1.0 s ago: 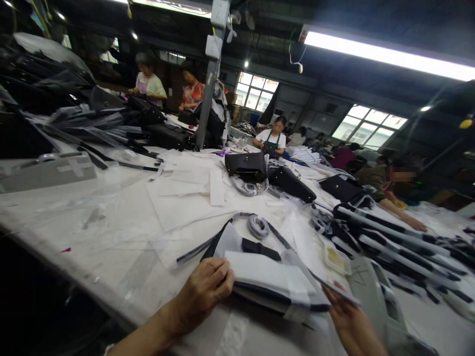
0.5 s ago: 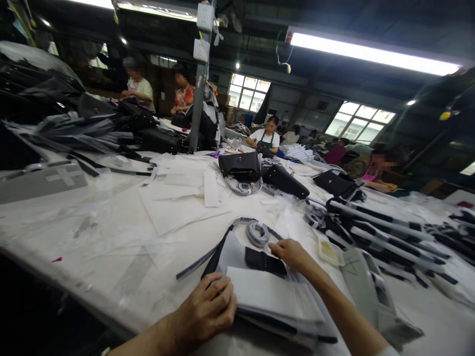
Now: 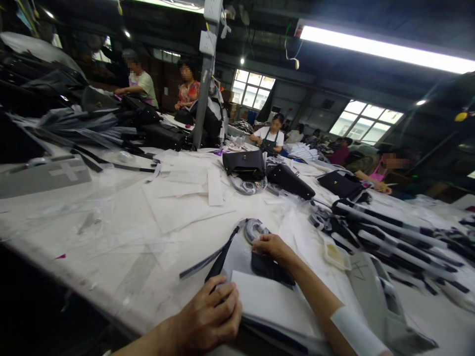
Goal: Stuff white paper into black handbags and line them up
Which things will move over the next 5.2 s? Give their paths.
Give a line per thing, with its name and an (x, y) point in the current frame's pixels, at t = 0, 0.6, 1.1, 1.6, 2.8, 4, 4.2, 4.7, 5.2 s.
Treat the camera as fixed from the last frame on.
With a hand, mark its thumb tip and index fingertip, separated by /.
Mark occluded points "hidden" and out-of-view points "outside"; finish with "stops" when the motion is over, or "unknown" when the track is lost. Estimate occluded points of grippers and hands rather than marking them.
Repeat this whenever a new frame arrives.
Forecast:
black handbag with white paper and coiled strap: (263, 294) (266, 288) (278, 273) (277, 285) (262, 286) (277, 282) (281, 283) (281, 287) (281, 289)
translucent wrapping strip: hidden hidden (275, 316) hidden (250, 238) (243, 325) (244, 336) (243, 353) (239, 355)
left hand: (234, 315)/(243, 313) (245, 311)/(254, 301) (233, 279)/(252, 268) (247, 302)/(257, 295) (242, 303)/(248, 300) (248, 307)/(256, 296) (247, 308)/(255, 301) (243, 304)/(254, 288) (246, 306)/(259, 300)
right hand: (251, 244)/(254, 246) (262, 233)/(260, 229) (288, 345)/(286, 342) outside (249, 228)/(256, 229) (252, 286)/(241, 283) (253, 290)/(243, 287) (254, 305)/(242, 293) outside

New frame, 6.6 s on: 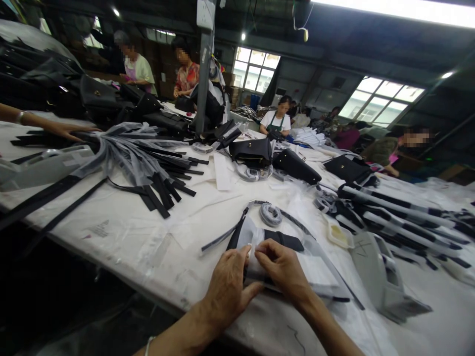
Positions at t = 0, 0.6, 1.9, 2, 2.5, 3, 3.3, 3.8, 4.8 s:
black handbag with white paper and coiled strap: (282, 259) (283, 255) (286, 260) (288, 260) (287, 259) (286, 263) (285, 270) (280, 264) (281, 258)
translucent wrapping strip: (252, 259) (256, 247) (261, 249) (262, 249) (261, 249) (258, 253) (258, 254) (250, 251) (258, 247)
piece of clear tape: hidden hidden hidden (400, 283) (426, 305) (323, 271) (262, 251) (249, 249) hidden
left hand: (256, 278)/(251, 248) (248, 257)/(254, 239) (263, 284)/(270, 269) (265, 285)/(269, 267) (262, 284)/(268, 273) (260, 283)/(269, 273) (260, 281)/(268, 272) (258, 281)/(267, 272) (254, 277)/(266, 270)
right hand: (257, 251)/(258, 256) (260, 253)/(259, 257) (418, 280)/(421, 294) (406, 278)/(410, 292) (431, 308)/(435, 317) unknown

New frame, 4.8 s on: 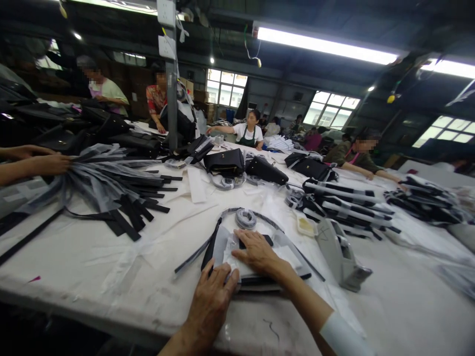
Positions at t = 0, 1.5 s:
black handbag with white paper and coiled strap: (254, 257) (243, 275)
left hand: (229, 281)/(240, 272) (242, 279)/(236, 246)
right hand: (235, 250)/(236, 231) (258, 284)/(254, 258)

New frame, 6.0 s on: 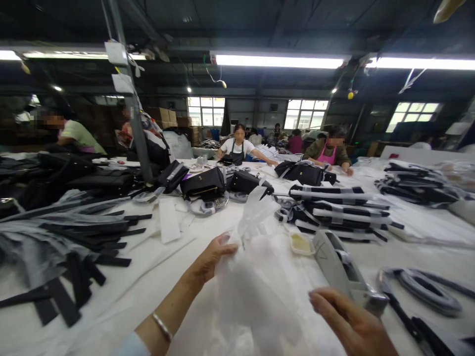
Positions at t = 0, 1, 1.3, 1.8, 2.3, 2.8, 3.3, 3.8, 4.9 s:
bunch of translucent paper scraps: (249, 262) (239, 286) (238, 290) (239, 297) (235, 307) (245, 300) (255, 299) (256, 292) outside
left hand: (241, 246)/(240, 237) (220, 249)/(224, 246) (233, 292)/(234, 286) (237, 287)/(233, 298) (238, 293)/(235, 308) (228, 277)/(225, 289) (244, 307)/(243, 317) (264, 330)/(270, 303) (201, 259)/(205, 254)
right hand: (310, 303)/(312, 298) (241, 286)/(236, 270) (243, 266)/(238, 263) (233, 293)/(230, 292) (233, 311)/(234, 280) (245, 302)/(237, 282) (240, 301)/(245, 298) (253, 286)/(252, 274) outside

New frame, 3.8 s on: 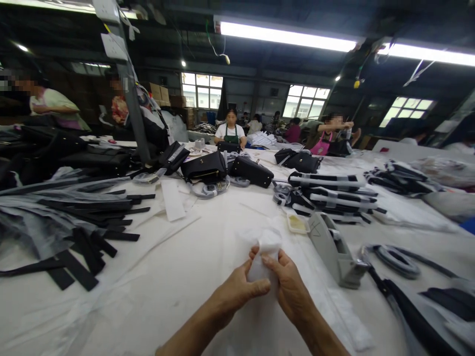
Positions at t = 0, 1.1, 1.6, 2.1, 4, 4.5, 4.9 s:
bunch of translucent paper scraps: (264, 260) (302, 317) (263, 308) (247, 298) hidden hidden hidden
stack of long white tissue strips: (315, 277) (315, 277) (315, 277) (315, 277) (315, 277) (292, 238) (296, 239)
small tray with yellow sponge: (298, 223) (298, 223) (298, 223) (298, 223) (298, 223) (295, 221) (300, 209)
left hand: (274, 287)/(275, 269) (210, 234)/(214, 230) outside outside/(299, 355) (270, 212)/(259, 195) (274, 229)/(273, 215) (281, 235)/(271, 216)
right hand: (262, 255)/(258, 246) (299, 320)/(290, 318) (260, 334)/(266, 353) (272, 342)/(251, 305) unknown

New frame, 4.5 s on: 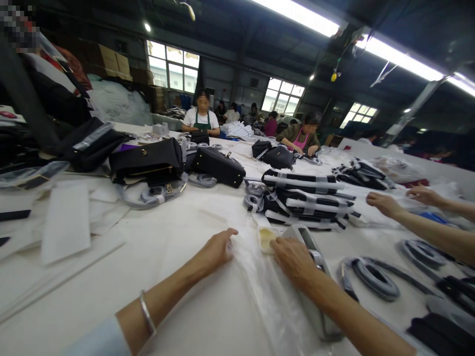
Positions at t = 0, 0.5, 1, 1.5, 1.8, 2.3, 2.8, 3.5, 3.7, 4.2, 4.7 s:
stack of long white tissue strips: (261, 282) (269, 284) (281, 289) (295, 332) (301, 354) outside outside outside outside outside (271, 312)
small tray with yellow sponge: (268, 240) (274, 224) (271, 228) (275, 250) stops
gray tape dispenser: (315, 282) (315, 282) (315, 282) (321, 278) (324, 286) stops
left hand: (239, 256)/(239, 233) (247, 268)/(236, 235) (260, 254)/(252, 223) outside (279, 300)/(283, 301) (290, 332)/(278, 304) outside unknown
right hand: (281, 250)/(275, 253) (285, 237)/(283, 241) (279, 235)/(275, 239) (294, 302)/(312, 304) (328, 326)/(310, 306) (332, 340)/(317, 335) (326, 323)/(323, 333) outside outside outside/(320, 353) (284, 312)/(278, 283)

